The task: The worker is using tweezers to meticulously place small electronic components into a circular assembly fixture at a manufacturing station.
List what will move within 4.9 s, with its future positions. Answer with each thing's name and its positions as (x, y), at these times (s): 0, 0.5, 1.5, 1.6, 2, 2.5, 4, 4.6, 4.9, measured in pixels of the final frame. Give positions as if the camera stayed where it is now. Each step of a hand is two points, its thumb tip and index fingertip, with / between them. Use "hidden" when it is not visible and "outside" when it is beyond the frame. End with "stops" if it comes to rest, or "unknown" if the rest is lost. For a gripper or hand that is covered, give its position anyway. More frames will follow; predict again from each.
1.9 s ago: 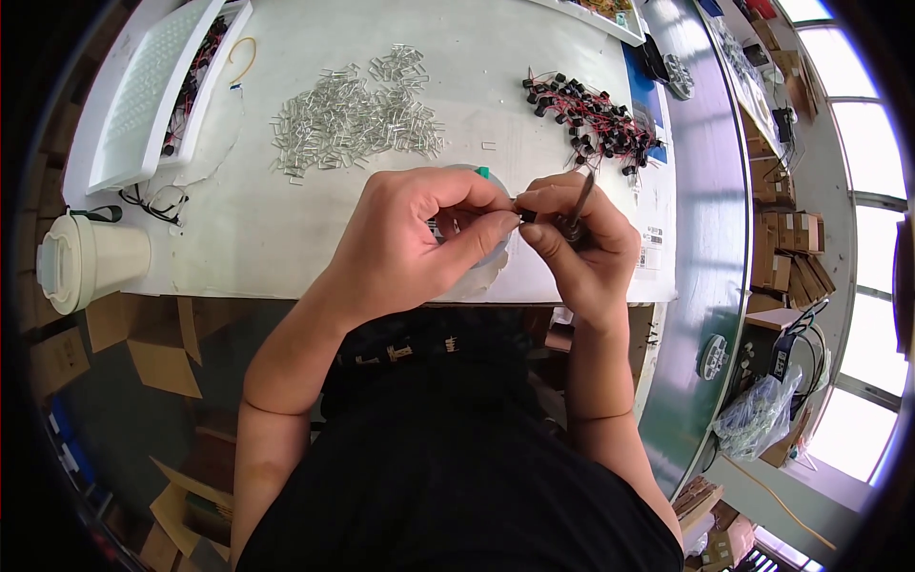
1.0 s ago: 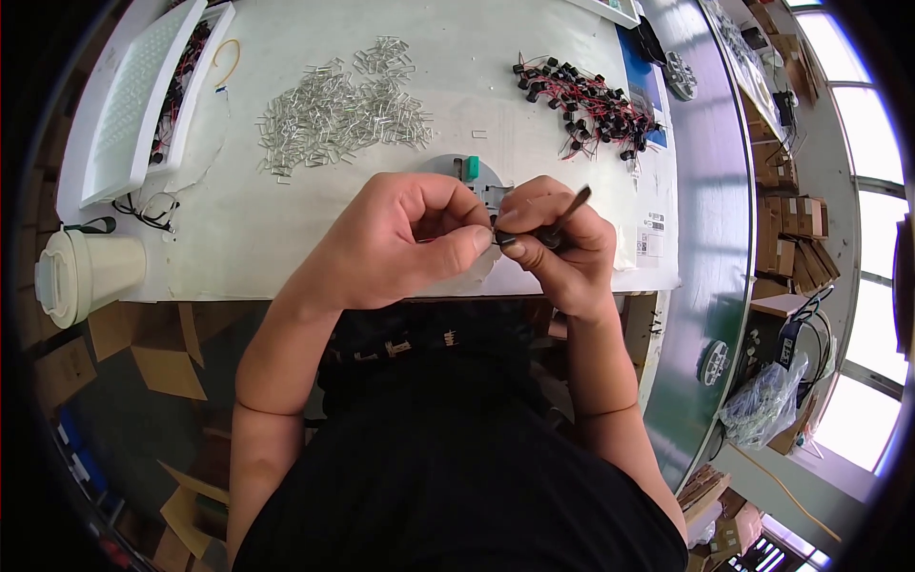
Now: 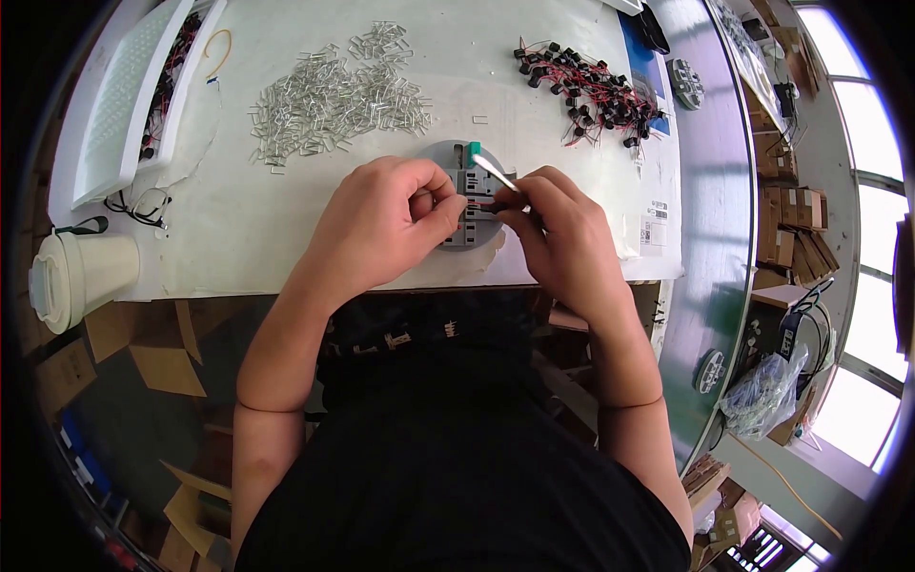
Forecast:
small flat screwdriver: (509, 184) (490, 200) (573, 173) (657, 196) (516, 200) (476, 212) (470, 207) (470, 211) hidden
round gray plastic housing: (469, 200) (459, 198) (472, 205) (480, 200) (480, 191) (477, 203) (478, 202) (479, 205) (505, 216)
left hand: (455, 206)/(434, 205) (477, 246)/(467, 157) (472, 240)/(492, 136) (482, 241)/(509, 137) (459, 271)/(440, 136) (464, 269)/(451, 143) (471, 266)/(453, 144) (472, 269)/(451, 146) (433, 248)/(441, 160)
right hand: (512, 214)/(508, 192) (509, 213)/(508, 197) (577, 175)/(517, 199) (709, 194)/(632, 213) (526, 209)/(549, 214) (497, 217)/(526, 225) (495, 217)/(521, 219) (499, 223)/(517, 218) (474, 276)/(497, 247)

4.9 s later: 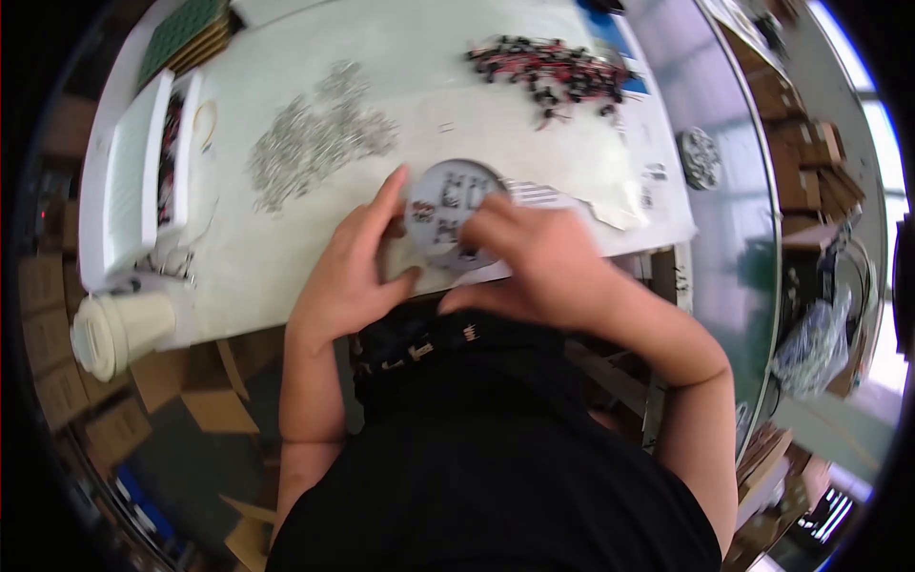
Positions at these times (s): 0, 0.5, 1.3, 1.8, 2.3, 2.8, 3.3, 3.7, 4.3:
small flat screwdriver: hidden hidden (607, 218) (428, 108) (460, 129) (459, 136) (458, 141) (457, 135) (499, 103)
round gray plastic housing: (453, 213) (684, 79) (704, 130) stops
round gray plastic housing: (699, 157) (699, 157) (550, 184) (416, 229) (420, 217) (418, 219) (416, 220) (414, 219) (431, 225)
small green block: hidden (384, 209) (387, 196) (378, 179) (388, 175) (391, 174) (391, 175) (387, 174) (416, 179)
left hand: (425, 259)/(409, 177) (388, 211)/(393, 197) (428, 262)/(393, 177) (424, 283)/(398, 174) (447, 268)/(402, 176) (449, 266)/(406, 175) (449, 266)/(406, 174) (446, 269)/(405, 173) (421, 197)/(412, 166)
right hand: (461, 277)/(476, 244) (715, 77)/(710, 84) (612, 228)/(608, 212) (446, 131)/(447, 121) (443, 163)/(454, 163) (450, 167)/(466, 166) (448, 174)/(470, 174) (437, 163)/(462, 169) (477, 108)/(476, 141)

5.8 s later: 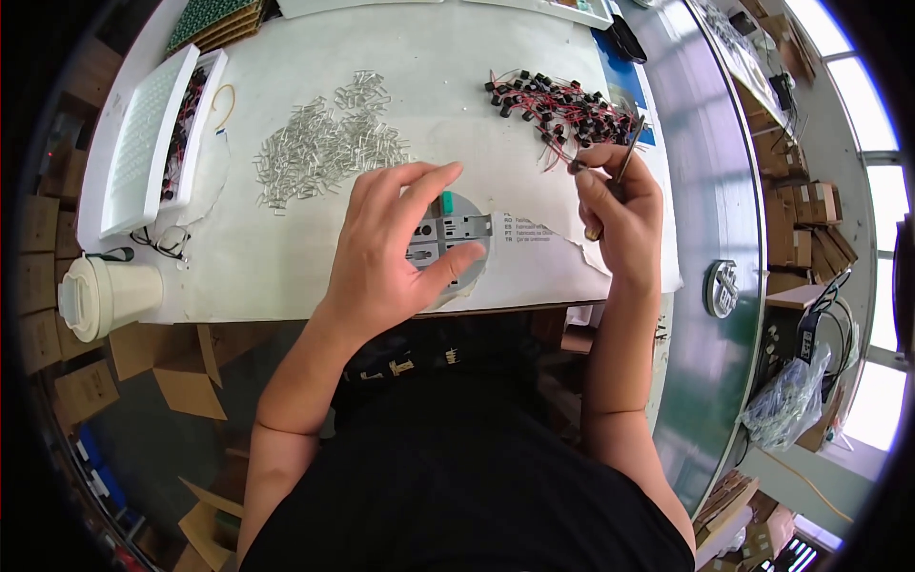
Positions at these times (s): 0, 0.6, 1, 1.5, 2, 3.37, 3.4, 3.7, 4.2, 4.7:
small flat screwdriver: (625, 162) (541, 238) (527, 225) (506, 243) (475, 264) (546, 236) (553, 240) (570, 243) (477, 248) (474, 249)
round gray plastic housing: (449, 237) (449, 237) (449, 237) (449, 237) (428, 248) (435, 238) (441, 237) (433, 236) (461, 245) (461, 242)
black buzzer with wires: (576, 167) (483, 226) (485, 232) (481, 247) hidden hidden hidden hidden hidden hidden
left hand: (482, 248)/(457, 168) (464, 227)/(467, 223) (465, 232)/(469, 236) (436, 258)/(433, 243) (456, 283)/(438, 201) (463, 278)/(463, 177) (462, 278)/(466, 176) (464, 291)/(451, 205) (457, 304)/(438, 196) (460, 301)/(438, 197)
right hand: (572, 179)/(578, 162) (491, 234)/(493, 217) (474, 249)/(480, 223) (492, 260)/(492, 235) (499, 264)/(488, 250) (534, 225)/(492, 248) (543, 224)/(495, 250) (599, 203)/(567, 234) (492, 256)/(519, 260) (493, 256)/(518, 264)

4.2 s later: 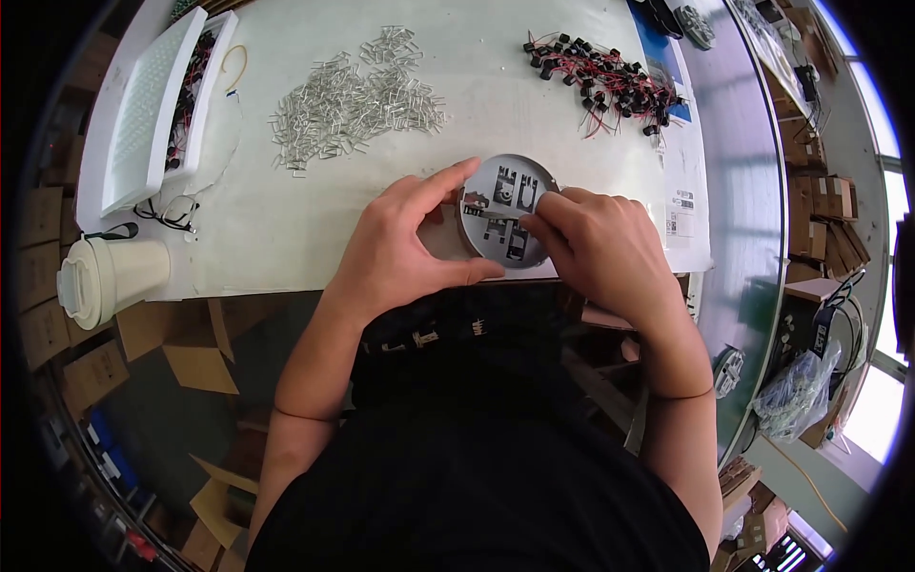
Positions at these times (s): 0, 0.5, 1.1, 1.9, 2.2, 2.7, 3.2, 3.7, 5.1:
small flat screwdriver: (513, 216) (510, 217) (501, 218) (508, 214) hidden hidden hidden (541, 199) (498, 64)
round gray plastic housing: (509, 212) (508, 209) (507, 206) (508, 207) (507, 209) (776, 192) (784, 290) stops
round gray plastic housing: (695, 26) (695, 26) (695, 26) (695, 26) (695, 26) (695, 26) (753, 87) (461, 208) (459, 211)
left hand: (491, 274)/(474, 159) (494, 272)/(474, 160) (492, 274)/(477, 159) (492, 273)/(477, 159) (458, 242)/(466, 179) (429, 208)/(450, 192) (430, 219)/(436, 198) (472, 252)/(461, 159) (478, 260)/(470, 169)
right hand: (530, 225)/(557, 231) (530, 225)/(555, 234) (522, 229)/(538, 231) (547, 229)/(549, 225) (495, 271)/(523, 251) (772, 193)/(766, 202) (702, 81)/(710, 88) (540, 207)/(526, 187) (475, 94)/(470, 84)

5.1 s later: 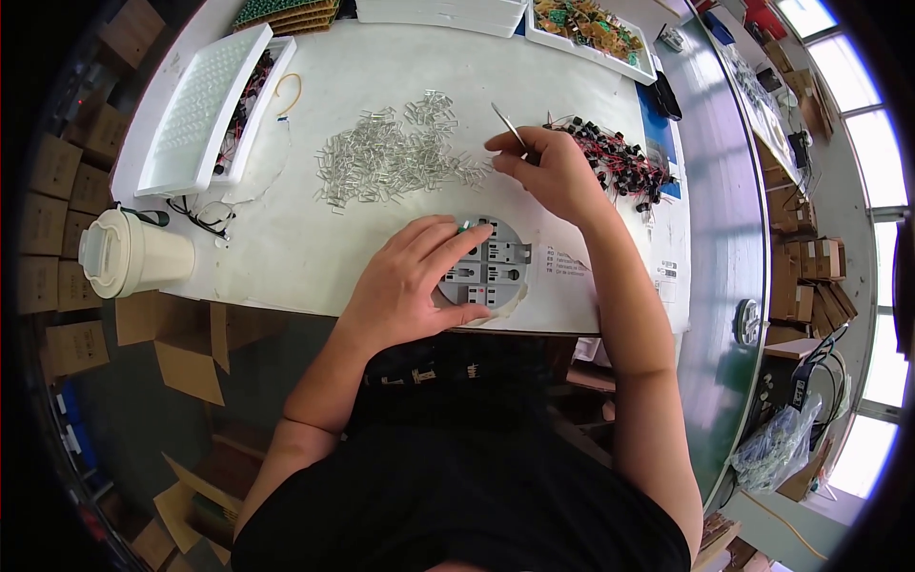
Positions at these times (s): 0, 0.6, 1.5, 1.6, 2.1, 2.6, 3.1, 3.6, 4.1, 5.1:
small flat screwdriver: (518, 139) (521, 184) (523, 193) (518, 194) (549, 168) (511, 223) (618, 158) (675, 165) (604, 166) (603, 233)
round gray plastic housing: (480, 265) (478, 258) (485, 260) (483, 261) (488, 260) (494, 259) (520, 260) stops
small green block: (466, 225) (459, 219) (457, 214) (457, 214) (460, 219) (456, 218) (488, 221) hidden hidden hidden
left hand: (483, 309)/(486, 230) (484, 308)/(480, 220) (478, 307)/(482, 218) (477, 309)/(483, 219) (470, 241)/(463, 189) (454, 225)/(466, 201) (482, 231)/(492, 208) (495, 235)/(502, 214) (526, 265)/(523, 204) (523, 237)/(521, 246)
right hand: (495, 164)/(491, 154) (512, 221)/(515, 203) (499, 226)/(507, 226) (495, 225)/(504, 227) (515, 189)/(521, 194) (497, 239)/(495, 224) (587, 147)/(575, 146) (648, 141)/(637, 138) (592, 182)/(597, 177) (535, 253)/(541, 236)

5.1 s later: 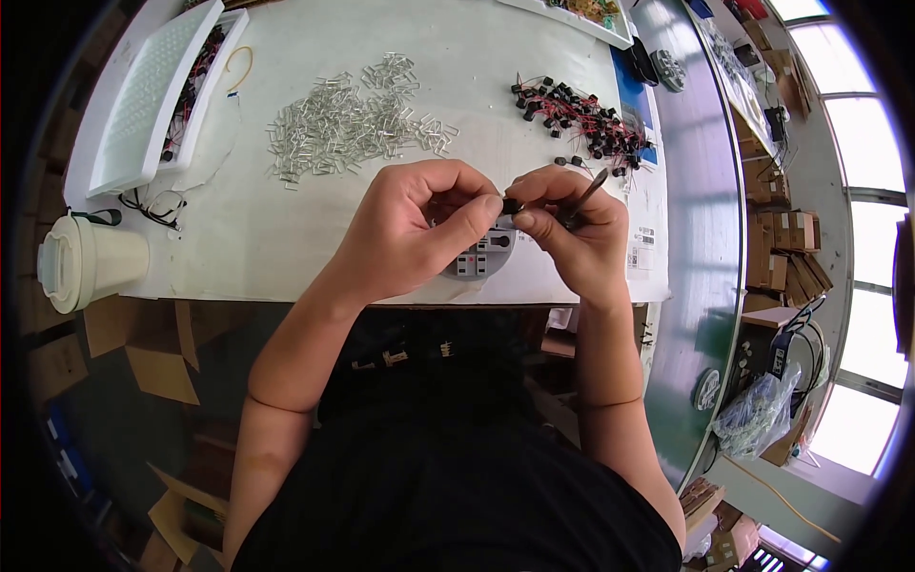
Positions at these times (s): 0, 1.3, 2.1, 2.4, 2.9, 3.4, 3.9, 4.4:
small flat screwdriver: (583, 197) (511, 251) (645, 225) (532, 203) (473, 232) (472, 231) (469, 233) (460, 229)
round gray plastic housing: (479, 246) (471, 232) (492, 222) (479, 227) stops
small green block: hidden (485, 188) (463, 186) hidden hidden hidden hidden hidden
black buzzer with wires: (510, 206) (497, 237) (497, 258) hidden hidden hidden hidden hidden
left hand: (495, 203)/(493, 213) (471, 272)/(472, 183) (480, 259)/(510, 172) (468, 272)/(476, 189) (459, 283)/(452, 172) stops
right hand: (509, 221)/(515, 202) (513, 233)/(514, 232) (712, 220)/(611, 235) (538, 203)/(552, 224) (490, 237)/(519, 246) (492, 231)/(520, 237) stops

